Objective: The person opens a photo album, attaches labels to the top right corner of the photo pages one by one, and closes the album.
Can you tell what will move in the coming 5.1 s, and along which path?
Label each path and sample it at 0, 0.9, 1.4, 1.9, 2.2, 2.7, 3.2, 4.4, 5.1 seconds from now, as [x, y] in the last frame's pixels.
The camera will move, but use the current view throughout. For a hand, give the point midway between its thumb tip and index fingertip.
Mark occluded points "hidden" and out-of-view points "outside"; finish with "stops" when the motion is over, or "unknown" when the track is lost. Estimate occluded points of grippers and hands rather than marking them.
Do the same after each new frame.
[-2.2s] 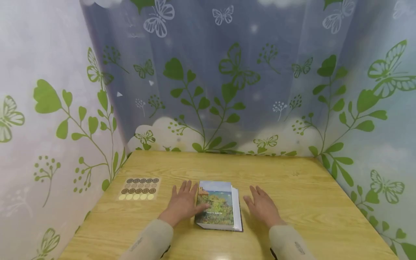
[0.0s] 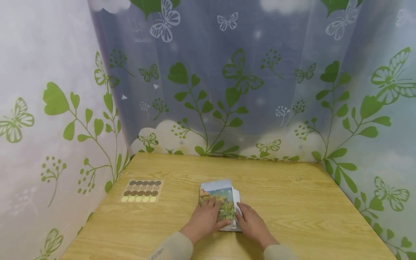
photo album: [219, 206] [220, 205] [217, 204] [211, 202] [208, 202] [207, 204] stops
left hand: [225, 206] [214, 192] [197, 188] [182, 190] [176, 197] [175, 210] [189, 202] [223, 210] [218, 208]

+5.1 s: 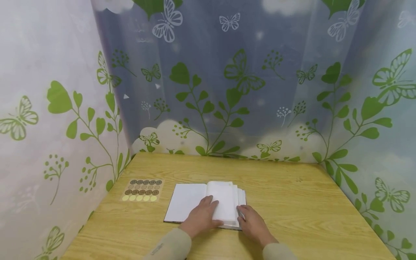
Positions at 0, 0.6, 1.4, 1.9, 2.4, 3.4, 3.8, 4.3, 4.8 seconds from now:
left hand: [219, 208] [216, 205] [208, 199] [200, 195] [192, 191] [176, 198] [187, 198] [203, 198] [224, 209]

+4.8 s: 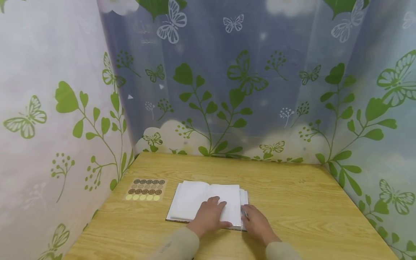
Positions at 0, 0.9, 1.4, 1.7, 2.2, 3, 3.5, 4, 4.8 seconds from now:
photo album: [208, 205] [208, 205] [207, 204] [207, 205] [208, 205] [211, 206] [216, 209] [217, 212] [219, 214]
left hand: [227, 209] [225, 207] [225, 204] [223, 200] [212, 191] [186, 197] [184, 213] [184, 219] [197, 206]
right hand: [240, 207] [240, 208] [239, 207] [237, 206] [236, 208] [239, 209] [245, 212] [247, 215] [244, 210]

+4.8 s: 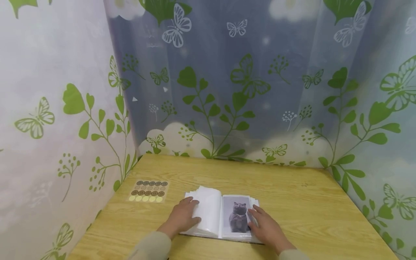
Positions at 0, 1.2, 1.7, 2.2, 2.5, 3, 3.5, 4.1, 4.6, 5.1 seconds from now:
sheet of round stickers: [148, 191] [148, 191] [148, 191] [148, 191] [148, 191] [148, 191] [150, 191] [149, 190] [156, 186] [162, 181]
left hand: [199, 208] [192, 203] [171, 192] [153, 190] [148, 189] [148, 191] [150, 193] [152, 193] [152, 190] [157, 184]

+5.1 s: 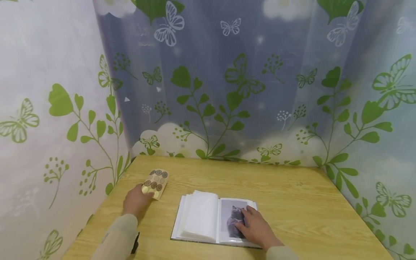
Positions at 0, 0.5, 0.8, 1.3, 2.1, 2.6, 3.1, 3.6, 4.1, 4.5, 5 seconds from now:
sheet of round stickers: [155, 183] [170, 177] [181, 175] [200, 174] [221, 180] [223, 181] [227, 179] [227, 181] [230, 188] [231, 189] [235, 191]
left hand: [151, 186] [165, 180] [177, 178] [194, 178] [214, 183] [216, 186] [212, 180] [207, 181] [208, 185] [212, 189] [218, 193]
right hand: [238, 212] [238, 211] [239, 208] [236, 201] [231, 184] [231, 185] [232, 180] [241, 185] [247, 191] [249, 193] [254, 191]

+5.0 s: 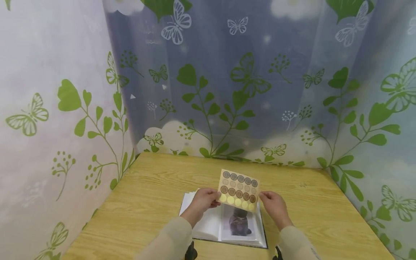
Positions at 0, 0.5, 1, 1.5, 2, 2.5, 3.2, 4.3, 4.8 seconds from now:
sheet of round stickers: [239, 191] [231, 193] [228, 189] [226, 191] [228, 193] [228, 195] [231, 195] [221, 181] [217, 182]
round brown sticker: hidden hidden hidden [224, 194] [226, 195] [227, 197] [235, 193] [250, 197] [252, 198]
left hand: [221, 192] [221, 192] [222, 194] [224, 195] [226, 197] [226, 199] [226, 198] [210, 177] [205, 175]
right hand: [257, 191] [237, 187] [226, 190] [224, 191] [226, 193] [227, 194] [233, 190] [248, 193] [250, 194]

